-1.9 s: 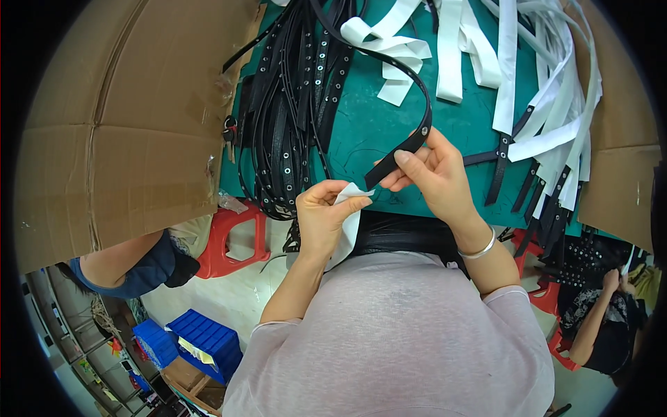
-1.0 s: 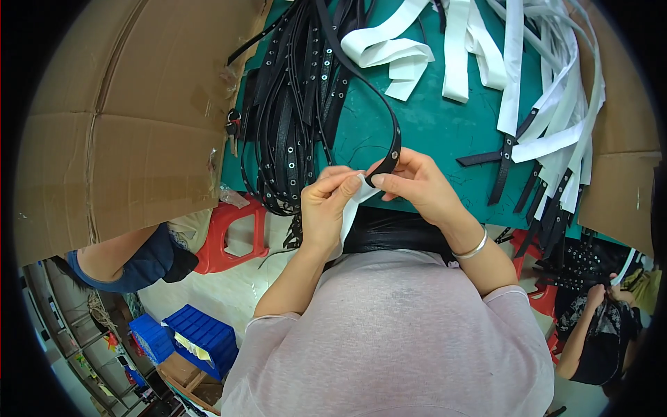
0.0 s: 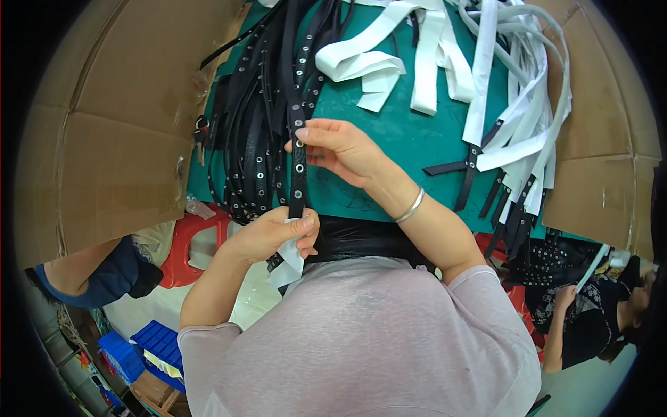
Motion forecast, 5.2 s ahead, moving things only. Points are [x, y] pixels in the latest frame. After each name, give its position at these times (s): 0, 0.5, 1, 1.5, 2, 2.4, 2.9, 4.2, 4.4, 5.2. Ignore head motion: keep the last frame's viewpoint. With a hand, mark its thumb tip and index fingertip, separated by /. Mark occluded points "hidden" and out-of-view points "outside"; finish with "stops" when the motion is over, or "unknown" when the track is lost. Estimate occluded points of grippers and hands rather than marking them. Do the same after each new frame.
black belt with metal eyelets: [295, 104] [291, 96] [309, 98] [325, 104] [329, 118] [346, 127] [386, 127] [349, 212] [486, 144] hidden
white belt sleeve: [290, 261] [260, 261] [258, 269] [270, 261] [276, 248] [283, 249] [292, 241] [489, 118] [547, 79] hidden
white belt sleeve: [377, 68] [377, 68] [377, 68] [377, 68] [377, 68] [377, 68] [377, 68] [377, 68] [377, 68] [375, 85]
left hand: [311, 217]/[301, 236] [289, 198]/[271, 215] [289, 217]/[275, 228] [303, 241]/[287, 228] [314, 231]/[296, 219] [328, 243]/[310, 227] [347, 236]/[326, 209] [319, 80]/[328, 69] [300, 202]/[317, 190] [358, 173]/[383, 162]
right hand: [300, 133]/[291, 133] [287, 124]/[277, 127] [295, 117]/[289, 116] [301, 134]/[289, 137] [294, 163]/[281, 162] [335, 142]/[319, 134] [360, 155]/[350, 138] [570, 20]/[562, 10] outside [384, 83]/[372, 103]

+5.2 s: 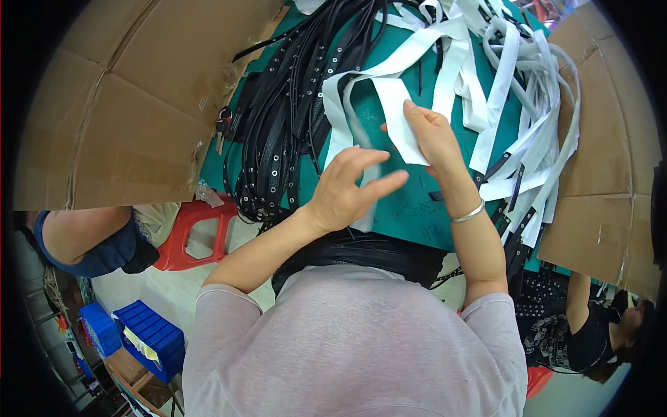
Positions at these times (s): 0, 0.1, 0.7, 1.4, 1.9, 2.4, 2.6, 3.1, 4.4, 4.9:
white belt sleeve: [394, 104] [390, 112] [225, 199] [264, 233] [260, 234] [344, 231] [323, 227] [182, 207] [304, 258] [291, 265]
black belt with metal eyelets: hidden hidden [324, 178] [448, 117] [425, 116] [407, 95] [392, 86] [315, 52] [360, 124] [341, 130]
left hand: [367, 185]/[392, 176] [367, 194]/[388, 179] [81, 362]/[87, 363] [349, 214]/[344, 208] [346, 217]/[343, 210] [348, 195]/[353, 202] [326, 177]/[336, 188] [236, 108]/[244, 127] [332, 234]/[324, 250] [327, 215]/[315, 235]
right hand: [402, 103]/[389, 121] [394, 119]/[381, 130] [329, 200]/[336, 191] [417, 158]/[409, 159] [384, 174]/[387, 171] [375, 168]/[368, 166] [344, 168]/[333, 163] [234, 282]/[201, 255] [338, 162]/[325, 169] [335, 162]/[322, 162]

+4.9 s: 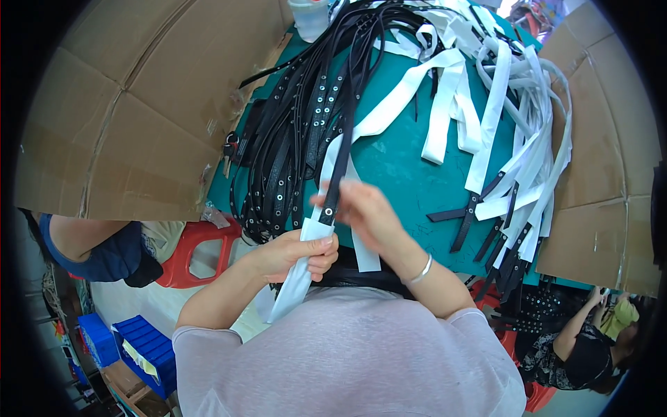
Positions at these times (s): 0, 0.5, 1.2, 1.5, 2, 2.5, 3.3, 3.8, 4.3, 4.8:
white belt sleeve: [296, 281] [294, 282] [304, 264] [302, 267] [294, 261] [298, 264] [301, 251] [306, 229] [378, 142] [566, 115]
black belt with metal eyelets: [343, 156] [357, 148] [352, 155] [346, 169] [341, 166] [414, 137] [364, 151] [412, 101] outside outside
left hand: [330, 236]/[319, 254] [336, 234]/[321, 252] [349, 219]/[334, 236] [347, 238]/[339, 245] [331, 226]/[320, 239] [351, 229]/[338, 239] [379, 203]/[372, 215] [391, 178]/[385, 179] [444, 45]/[444, 47] outside
right hand: [338, 186]/[325, 187] [337, 186]/[326, 186] [354, 171]/[338, 175] [355, 180]/[343, 183] [333, 197]/[324, 185] [380, 162]/[375, 157] [443, 33]/[447, 51] [393, 114]/[389, 127] [354, 198]/[345, 177] [575, 169]/[565, 160]

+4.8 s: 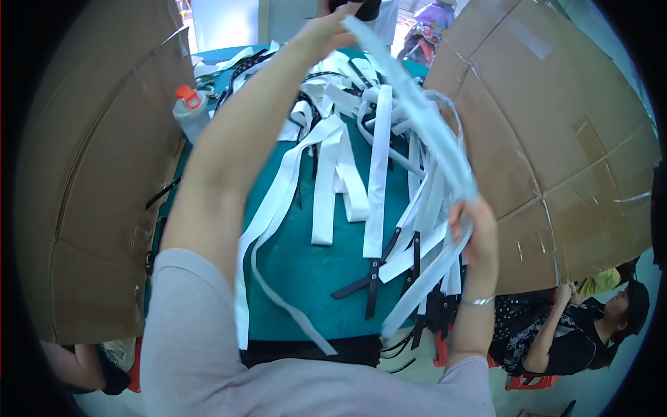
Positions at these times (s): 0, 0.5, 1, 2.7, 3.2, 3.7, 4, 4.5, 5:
white belt sleeve: [443, 146] [398, 172] hidden hidden hidden hidden hidden hidden hidden
black belt with metal eyelets: [360, 10] [406, 258] hidden hidden hidden hidden hidden hidden hidden
white belt sleeve: [266, 214] [266, 214] [271, 159] [211, 268] [196, 298] [184, 326] [179, 341] [219, 306] [277, 317]
white belt sleeve: [271, 292] [271, 292] [271, 292] [271, 292] [271, 292] [271, 292] [271, 292] [221, 278] [252, 232]
left hand: [343, 16]/[344, 23] [393, 199]/[394, 183] [289, 175]/[285, 143] [135, 230]/[155, 219] unknown
right hand: [464, 198]/[453, 192] [396, 131]/[396, 130] [337, 113]/[339, 113] [262, 343]/[268, 341] [287, 216]/[281, 200] [242, 149]/[245, 151] [211, 287]/[205, 277] [241, 302]/[246, 290] [256, 264]/[253, 262]

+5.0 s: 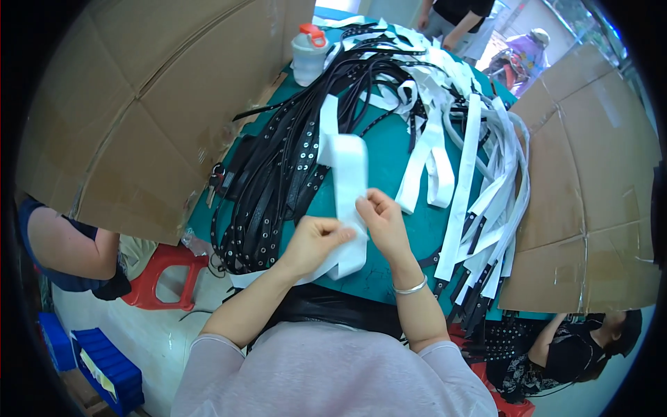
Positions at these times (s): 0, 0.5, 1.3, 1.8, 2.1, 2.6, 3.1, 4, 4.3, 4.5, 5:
white belt sleeve: [318, 271] [304, 245] [329, 242] [273, 268] [233, 267] [306, 254] [303, 248] [311, 251] [314, 256] [314, 250] [307, 255]
white belt sleeve: [349, 177] [400, 106] [385, 211] [375, 221] [388, 228] stops
black belt with metal eyelets: hidden hidden hidden [314, 180] [318, 177] [332, 177] [404, 99] [373, 149] [372, 150] [362, 156] [365, 148]
left hand: [344, 233]/[347, 238] [311, 219]/[317, 221] [351, 228]/[348, 222] [279, 258]/[280, 253] [238, 259]/[236, 255] [319, 252]/[315, 248] [314, 246]/[311, 242] [333, 240]/[329, 234] [323, 227]/[326, 240] [322, 224]/[324, 238] [304, 233]/[301, 250]
right hand: [352, 206]/[346, 204] [446, 96]/[442, 100] [404, 195]/[396, 189] [371, 177]/[369, 178] [307, 195]/[321, 203] [326, 202]/[329, 205] [427, 115]/[425, 118] [355, 197]/[357, 198] [347, 211]/[353, 211] [335, 222]/[331, 224] [338, 206]/[325, 202]

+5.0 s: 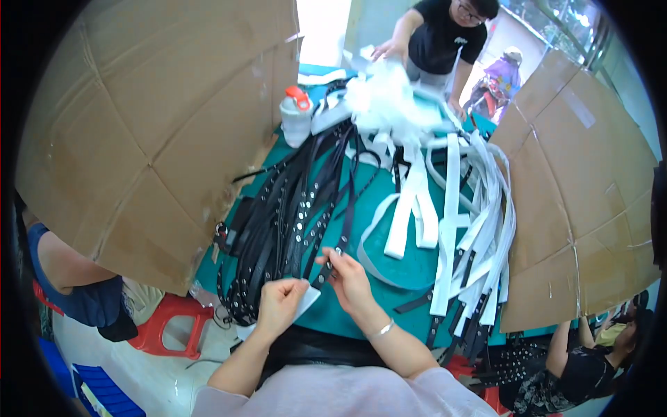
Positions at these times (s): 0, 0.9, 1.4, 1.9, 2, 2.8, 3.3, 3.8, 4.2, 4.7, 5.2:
white belt sleeve: [306, 301] [301, 321] [285, 344] [288, 348] [281, 350] [298, 333] [260, 296] [295, 314] [275, 336] [250, 363] [265, 342]
black belt with metal eyelets: [350, 203] [355, 216] [342, 222] [349, 237] [325, 239] [361, 226] [350, 212] [334, 219] [311, 252] [267, 300] [291, 276]
left hand: [302, 282]/[301, 298] [321, 306]/[324, 318] [320, 303]/[317, 318] [317, 305]/[314, 321] [312, 307]/[309, 321] [333, 306]/[336, 307] [334, 278]/[331, 263] [336, 264]/[339, 246] [281, 312]/[290, 330] [245, 351]/[266, 363] [272, 346]/[277, 354]
right hand: [331, 257]/[320, 254] [341, 257]/[331, 258] [328, 276]/[319, 273] [412, 127]/[413, 139] [360, 189]/[366, 205] [356, 228]/[352, 225] [366, 195]/[353, 187] [328, 240]/[324, 239] [308, 262]/[304, 264] [263, 318]/[267, 322] [276, 304]/[273, 298]

